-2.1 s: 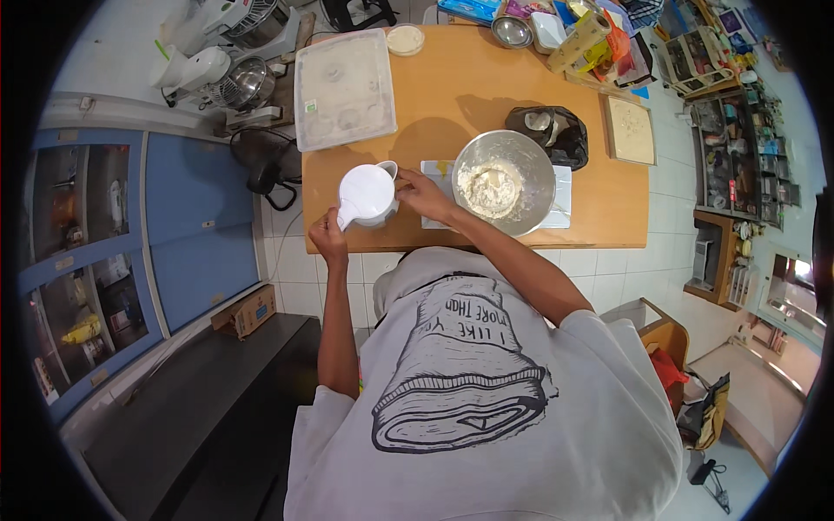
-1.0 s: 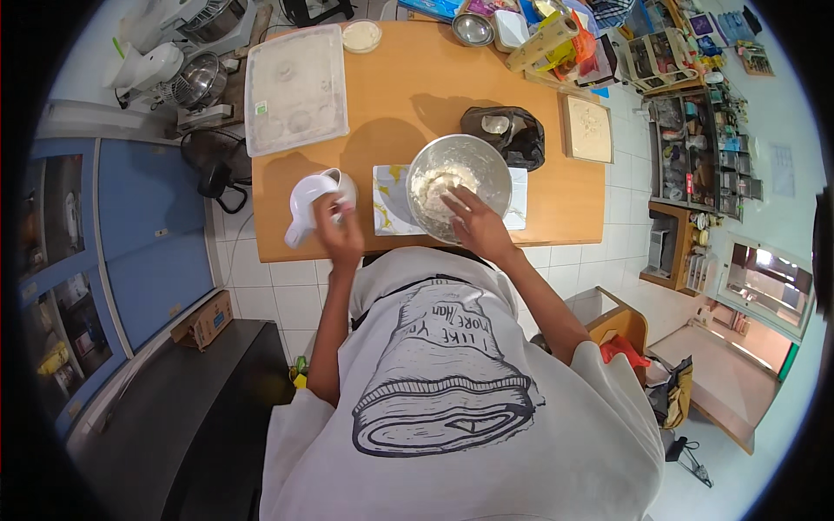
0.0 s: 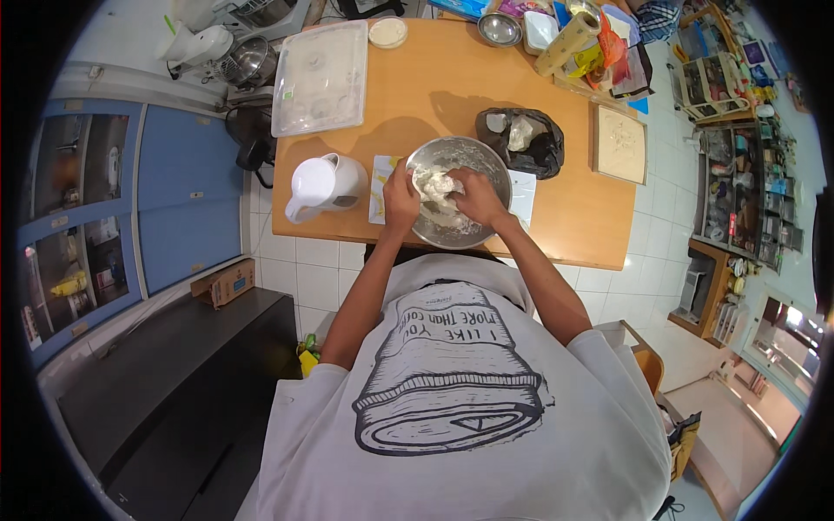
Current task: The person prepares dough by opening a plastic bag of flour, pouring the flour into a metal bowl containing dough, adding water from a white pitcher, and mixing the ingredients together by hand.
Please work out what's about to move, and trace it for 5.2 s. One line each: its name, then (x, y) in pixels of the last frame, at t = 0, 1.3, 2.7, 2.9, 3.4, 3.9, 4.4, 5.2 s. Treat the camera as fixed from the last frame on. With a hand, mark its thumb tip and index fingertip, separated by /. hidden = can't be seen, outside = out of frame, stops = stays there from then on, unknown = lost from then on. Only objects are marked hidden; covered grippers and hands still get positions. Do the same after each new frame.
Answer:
lump of dough: (439, 188) (437, 192) (453, 186) (449, 186) (449, 183) (451, 190) (450, 198) (456, 190)
left hand: (409, 173)/(410, 158) (407, 159)/(413, 155) (407, 155)/(417, 150) (407, 154)/(415, 147) (410, 158)/(413, 148) stops
right hand: (453, 195)/(447, 177) (437, 209)/(425, 180) (416, 210)/(424, 179) (411, 208)/(417, 179) (442, 214)/(430, 189) (467, 197)/(460, 166) (465, 217)/(450, 185) (465, 206)/(467, 170)

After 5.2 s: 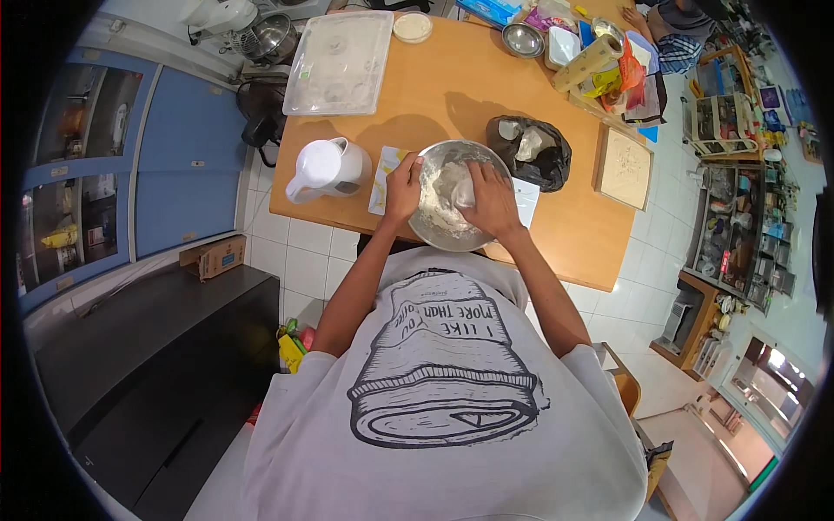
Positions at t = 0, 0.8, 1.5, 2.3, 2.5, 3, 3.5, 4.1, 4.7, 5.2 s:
lump of dough: (459, 190) (444, 188) (455, 205) (448, 205) (442, 191) (446, 195) (444, 202) (452, 200) (451, 197) (444, 177)
right hand: (465, 207)/(472, 171) (446, 188)/(445, 164) (463, 223)/(457, 187) (451, 221)/(448, 182) (447, 203)/(440, 175) (440, 200)/(447, 186) (433, 208)/(439, 199) (447, 194)/(455, 174) (434, 222)/(437, 204) (446, 158)/(459, 156)

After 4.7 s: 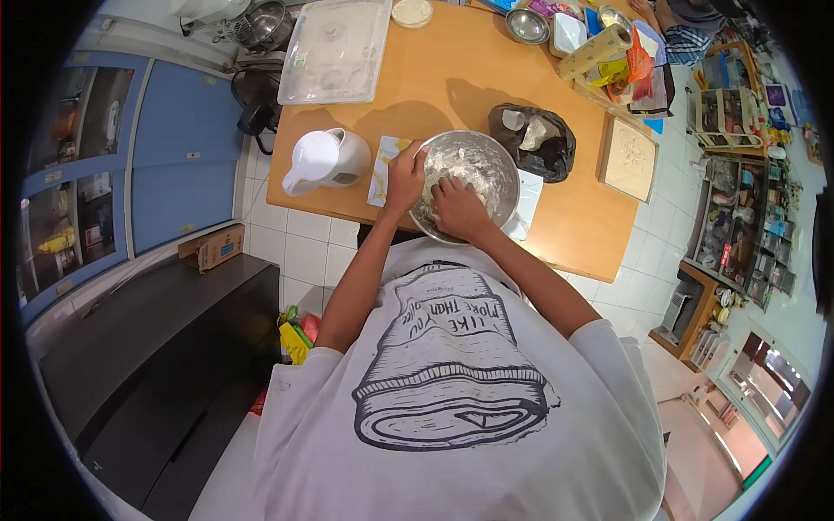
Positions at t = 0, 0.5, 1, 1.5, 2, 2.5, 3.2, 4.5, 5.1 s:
lump of dough: (453, 186) (446, 166) (452, 186) (449, 162) (477, 162) (438, 193) (458, 167) (446, 189) (448, 183)
left hand: (427, 148)/(426, 146) (420, 148)/(422, 143) (422, 149)/(423, 143) (417, 144)/(421, 139) (416, 144)/(419, 139) (419, 141)/(420, 138) (411, 168)/(412, 157) (419, 147)/(419, 140) (422, 147)/(421, 141)
right hand: (435, 212)/(438, 193) (449, 147)/(462, 145) (437, 207)/(439, 183) (432, 160)/(451, 148) (470, 175)/(497, 155) (453, 207)/(433, 178) (449, 183)/(467, 150) (441, 203)/(464, 167) (452, 212)/(456, 167)

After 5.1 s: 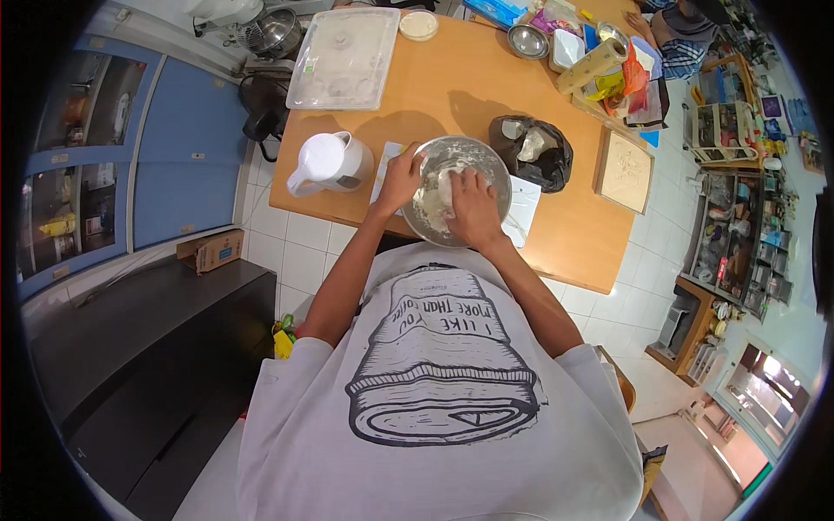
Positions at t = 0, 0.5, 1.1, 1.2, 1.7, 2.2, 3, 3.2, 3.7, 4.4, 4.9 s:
lump of dough: (448, 190) (442, 192) (434, 181) (444, 196) (432, 187) (440, 191) (463, 196) (466, 194) (456, 205) (448, 200) (446, 200)
right hand: (452, 219)/(456, 175) (440, 216)/(440, 174) (430, 196)/(448, 168) (437, 210)/(456, 176) (428, 196)/(428, 175) (432, 215)/(433, 177) (427, 208)/(435, 204) (422, 183)/(431, 179) (439, 189)/(443, 174) (430, 203)/(435, 192) (439, 197)/(448, 173)

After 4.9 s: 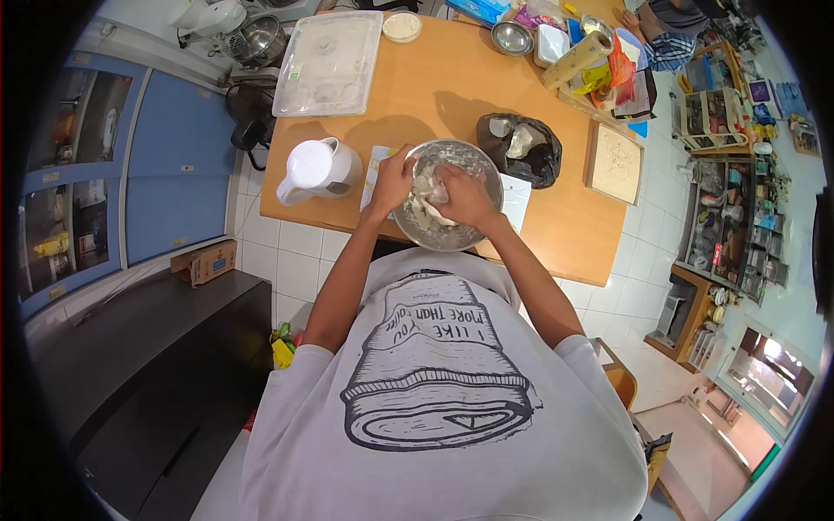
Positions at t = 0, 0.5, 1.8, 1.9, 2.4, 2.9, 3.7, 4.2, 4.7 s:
lump of dough: (437, 202) (436, 197) (430, 183) (429, 182) (430, 196) (428, 197) (420, 198) (417, 203) (415, 205)
right hand: (430, 199)/(438, 174) (428, 221)/(428, 205) (425, 188)/(429, 176) (421, 185)/(427, 174) (440, 214)/(432, 178) (443, 221)/(430, 187) (415, 209)/(415, 190) (413, 222)/(409, 190) (414, 227)/(406, 197)

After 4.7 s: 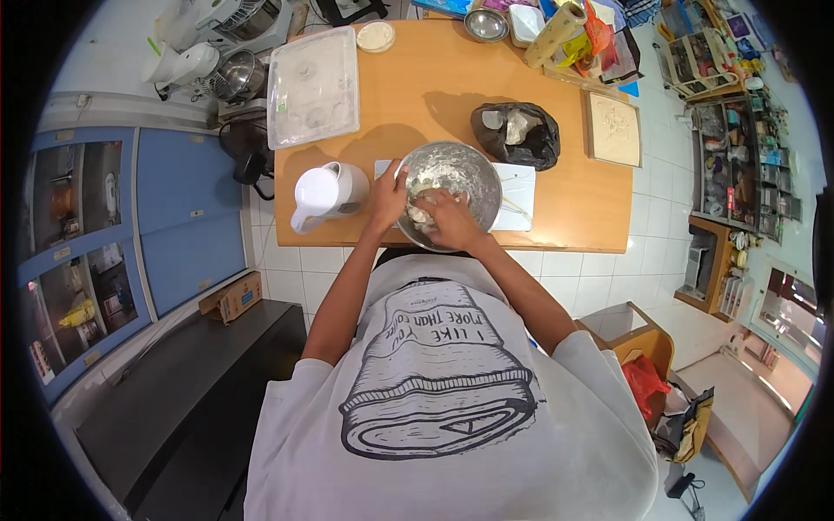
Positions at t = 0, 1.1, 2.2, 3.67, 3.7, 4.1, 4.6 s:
lump of dough: (426, 210) (436, 199) (430, 196) (444, 199) (443, 199) (435, 197) (432, 194)
right hand: (429, 231)/(416, 203) (429, 232)/(420, 200) (422, 211)/(427, 183) (439, 248)/(432, 205) (441, 247)/(433, 204) (435, 215)/(435, 185) (426, 216)/(432, 181)

